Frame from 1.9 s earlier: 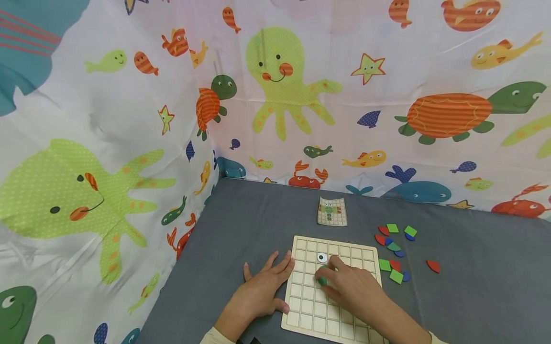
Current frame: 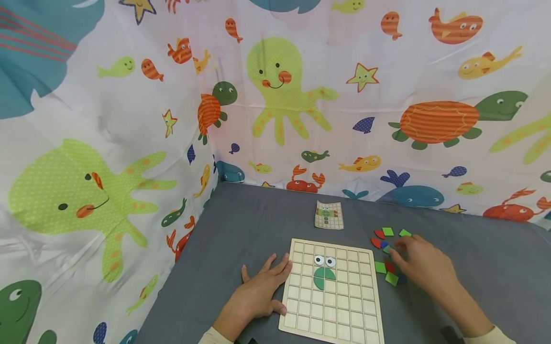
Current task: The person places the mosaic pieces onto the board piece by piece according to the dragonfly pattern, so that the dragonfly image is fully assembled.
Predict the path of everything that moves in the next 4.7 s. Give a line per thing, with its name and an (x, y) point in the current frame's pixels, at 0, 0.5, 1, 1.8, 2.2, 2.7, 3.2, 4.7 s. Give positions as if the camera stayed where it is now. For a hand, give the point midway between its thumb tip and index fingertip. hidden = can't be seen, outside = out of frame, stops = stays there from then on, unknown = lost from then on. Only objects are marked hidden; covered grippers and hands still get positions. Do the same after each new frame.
dark green quarter-circle tile: (387, 249) (391, 250) (389, 248) (360, 262) (340, 279) (332, 286) (331, 287) (329, 282)
right hand: (392, 251) (385, 250) (385, 247) (358, 264) (339, 280) (331, 288) (336, 296) (322, 295)

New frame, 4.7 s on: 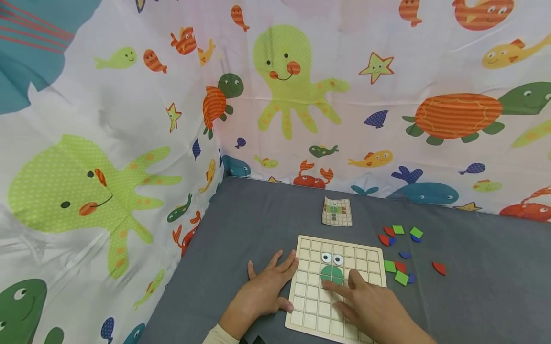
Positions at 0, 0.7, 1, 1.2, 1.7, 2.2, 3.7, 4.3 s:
light green square tile: (401, 278) (401, 278) (401, 278) (401, 278) (402, 277) (400, 272) (385, 270) (334, 259)
right hand: (330, 294) (376, 276) (397, 275) (401, 278) (399, 280) (397, 272) (382, 271) (334, 262)

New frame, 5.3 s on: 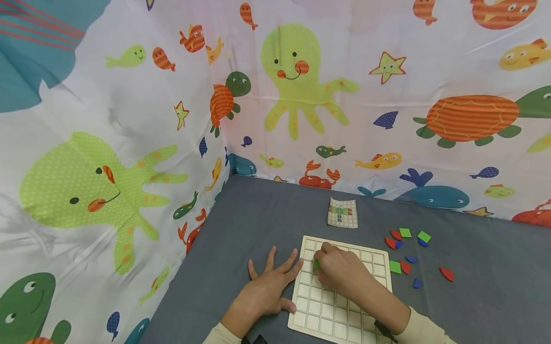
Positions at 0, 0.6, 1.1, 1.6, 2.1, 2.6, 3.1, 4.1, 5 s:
red quarter-circle tile: (396, 234) (396, 234) (396, 234) (396, 234) (396, 234) (396, 234) (396, 234) (392, 230) (373, 233)
right hand: (319, 266) (318, 267) (319, 267) (328, 267) (376, 264) (406, 257) (400, 238) (396, 234) (375, 236)

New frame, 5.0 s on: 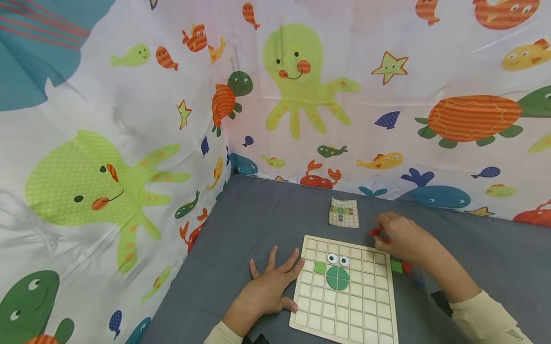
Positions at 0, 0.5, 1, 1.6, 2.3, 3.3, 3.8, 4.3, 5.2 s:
red quarter-circle tile: (375, 232) (339, 247) (315, 258) (306, 264) stops
right hand: (376, 236) (341, 250) (319, 260) (314, 264) (313, 265) (357, 265) (384, 262) (400, 270) (397, 267)

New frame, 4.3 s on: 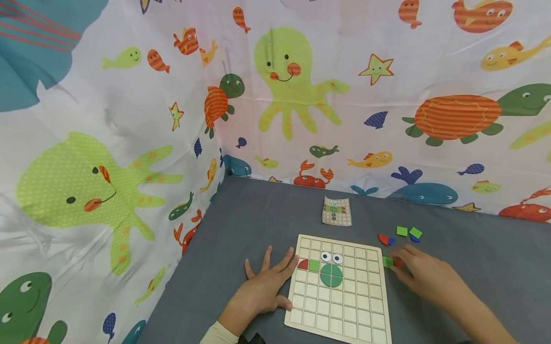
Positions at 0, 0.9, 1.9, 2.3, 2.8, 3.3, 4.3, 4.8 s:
light green square tile: (387, 262) (388, 260) (388, 256) (366, 259) (323, 271) (312, 274) stops
right hand: (391, 265) (388, 264) (391, 258) (366, 264) (326, 272) (320, 275) (318, 278) (318, 279)

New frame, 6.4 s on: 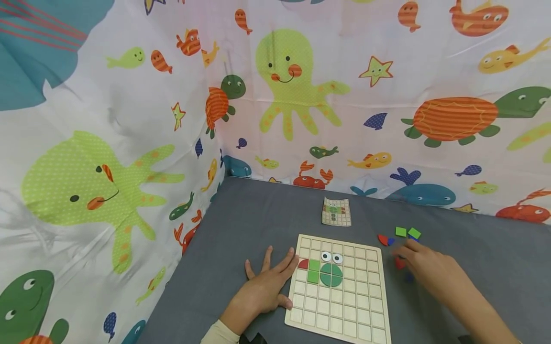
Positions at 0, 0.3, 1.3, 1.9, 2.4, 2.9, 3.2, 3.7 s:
red quarter-circle tile: (400, 263) (400, 263) (391, 259) (379, 253) (327, 260) (304, 271) (301, 272) (300, 274)
right hand: (398, 262) (398, 264) (395, 262) (382, 257) (334, 262) (314, 272) stops

